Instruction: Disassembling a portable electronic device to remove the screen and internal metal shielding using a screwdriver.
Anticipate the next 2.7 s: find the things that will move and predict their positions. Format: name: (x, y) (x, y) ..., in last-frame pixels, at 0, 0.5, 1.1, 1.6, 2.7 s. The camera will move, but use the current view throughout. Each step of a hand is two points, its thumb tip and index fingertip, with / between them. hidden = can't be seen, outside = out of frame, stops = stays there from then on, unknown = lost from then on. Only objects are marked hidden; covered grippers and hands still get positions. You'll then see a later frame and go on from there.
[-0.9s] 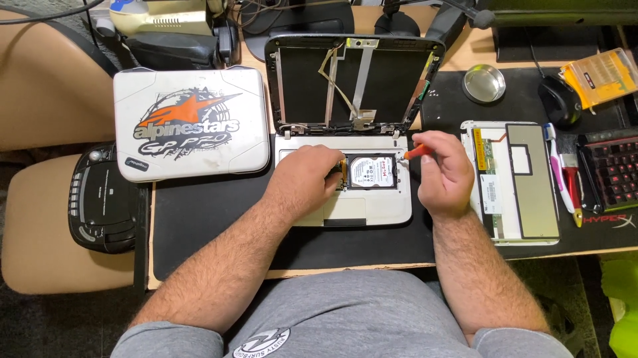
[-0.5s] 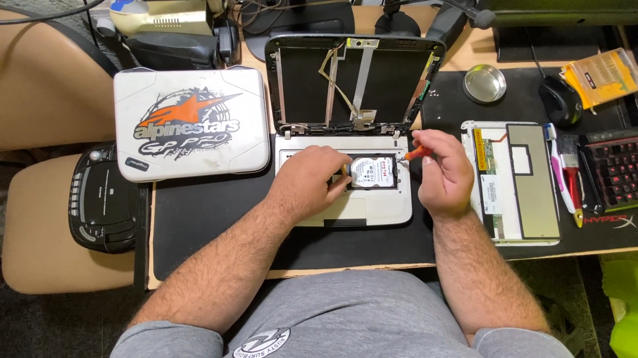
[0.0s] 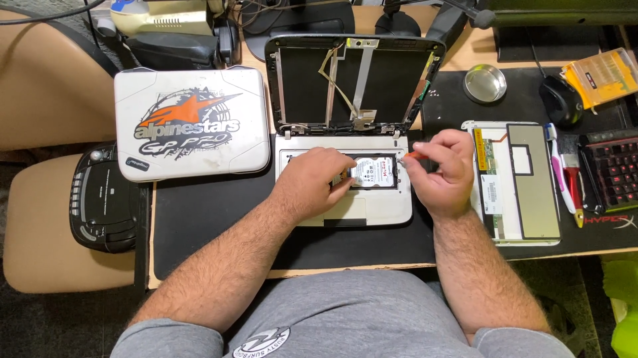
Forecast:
right hand: (408, 153)/(416, 142) (406, 150)/(417, 137) (419, 149)/(423, 134) (424, 147)/(428, 134) (421, 150)/(423, 139)

